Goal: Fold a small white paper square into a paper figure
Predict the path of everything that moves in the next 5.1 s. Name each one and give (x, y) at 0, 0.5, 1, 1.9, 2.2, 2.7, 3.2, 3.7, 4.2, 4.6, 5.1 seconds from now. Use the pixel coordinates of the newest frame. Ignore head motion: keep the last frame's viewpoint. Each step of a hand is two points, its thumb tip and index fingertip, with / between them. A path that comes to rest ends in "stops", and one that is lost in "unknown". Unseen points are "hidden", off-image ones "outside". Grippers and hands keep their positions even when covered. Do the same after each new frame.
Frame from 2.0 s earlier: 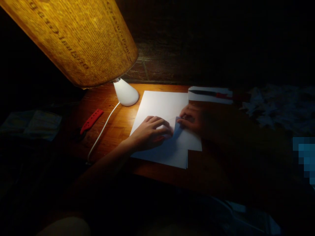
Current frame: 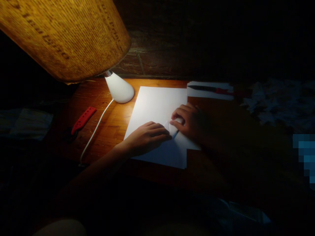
right hand: (171, 121)/(173, 121) (171, 121)/(174, 121) (171, 121)/(176, 121) (171, 121)/(175, 120) (171, 121)/(175, 119) (177, 116)/(182, 119) (178, 117)/(184, 114) (180, 116)/(182, 113) (175, 120)/(180, 106) (167, 130)/(177, 105) (180, 119)/(183, 99)

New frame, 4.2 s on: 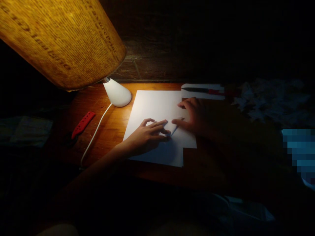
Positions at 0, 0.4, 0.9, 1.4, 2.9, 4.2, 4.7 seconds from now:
left hand: (157, 138)/(170, 140) (157, 137)/(169, 140) (157, 138)/(170, 140) (158, 137)/(170, 140) (157, 136)/(169, 139) (162, 142)/(166, 148) (162, 138)/(164, 124)
right hand: (172, 121)/(176, 108) (164, 130)/(173, 106) (176, 120)/(178, 100) (184, 112)/(184, 96) (176, 116)/(186, 95) (179, 113)/(183, 98) (170, 129)/(168, 121)

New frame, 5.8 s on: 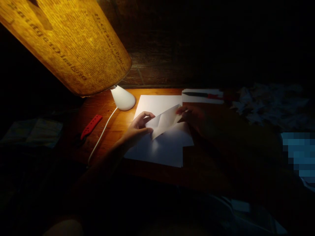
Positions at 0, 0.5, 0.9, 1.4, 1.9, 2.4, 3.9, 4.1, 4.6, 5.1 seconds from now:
small white paper square: (163, 121) (168, 126) (170, 126) (172, 116) (168, 113) (171, 116) (173, 123) (172, 124) (169, 126) (169, 130)
left hand: (154, 130)/(153, 120) (172, 125)/(171, 120) (172, 119)/(165, 118) (169, 116)/(161, 119) (155, 112)/(156, 110) (164, 117)/(159, 113) (162, 119)/(163, 118) (165, 117)/(163, 119) (172, 122)/(167, 121) (173, 122)/(165, 124)
right hand: (179, 112)/(177, 115) (173, 122)/(178, 107) (173, 116)/(178, 112) (177, 112)/(180, 116) (175, 120)/(171, 116) (173, 115)/(181, 107) unknown

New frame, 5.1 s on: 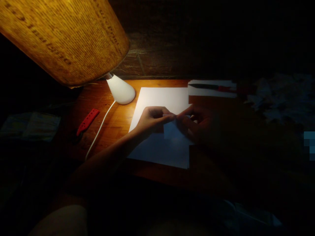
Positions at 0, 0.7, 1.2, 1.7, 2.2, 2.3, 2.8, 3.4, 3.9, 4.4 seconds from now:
left hand: (179, 118)/(169, 121) (176, 122)/(166, 123) (174, 111)/(162, 117) (175, 113)/(162, 117) (181, 119)/(167, 121) (180, 116)/(167, 120) (176, 113)/(158, 119) (179, 122)/(170, 122) (179, 121)/(170, 122) (171, 109)/(162, 113)
right hand: (177, 117)/(178, 120) (171, 121)/(177, 123) (176, 108)/(184, 118) (174, 110)/(183, 119) (170, 116)/(179, 121) (171, 115)/(180, 120) (173, 111)/(184, 119) (173, 120)/(174, 121) (174, 119)/(174, 122) (175, 112)/(177, 118)

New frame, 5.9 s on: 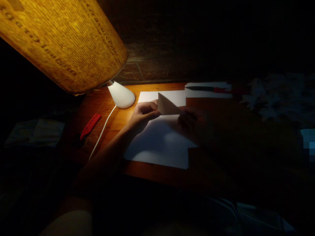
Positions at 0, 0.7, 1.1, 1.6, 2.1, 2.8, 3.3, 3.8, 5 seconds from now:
small white paper square: (167, 106) (173, 129) (174, 128) (174, 126) (173, 125) (173, 127) (173, 127) (174, 127) (172, 116)
left hand: (163, 113)/(156, 117) (169, 123)/(169, 114) (169, 125)/(168, 115) (167, 122)/(168, 112) (166, 120)/(167, 111) (170, 133)/(175, 117) (168, 128)/(172, 117) (169, 133)/(174, 119) (169, 117)/(162, 114)
right hand: (176, 112)/(173, 115) (170, 124)/(172, 108) (172, 127)/(173, 111) (171, 127)/(173, 108) (171, 128)/(173, 109) (171, 125)/(173, 108) (172, 125)/(173, 110) (174, 123)/(173, 111) (177, 114)/(181, 115)

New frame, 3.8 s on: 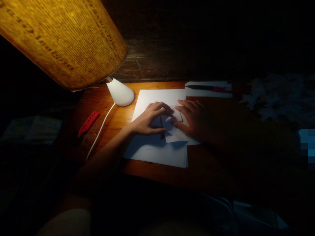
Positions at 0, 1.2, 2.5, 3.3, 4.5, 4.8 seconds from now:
small white paper square: (173, 126) (172, 115) (175, 118) (175, 122) (173, 115) (172, 114)
left hand: (169, 132)/(174, 118) (169, 115)/(162, 113) (169, 115)/(161, 108) (169, 117)/(162, 119) (172, 121)/(170, 114) (168, 119)/(166, 115)
right hand: (173, 122)/(173, 110) (177, 112)/(181, 114) (179, 113)/(184, 113) (178, 118)/(179, 118) (175, 122)/(178, 115) (180, 121)/(175, 117)

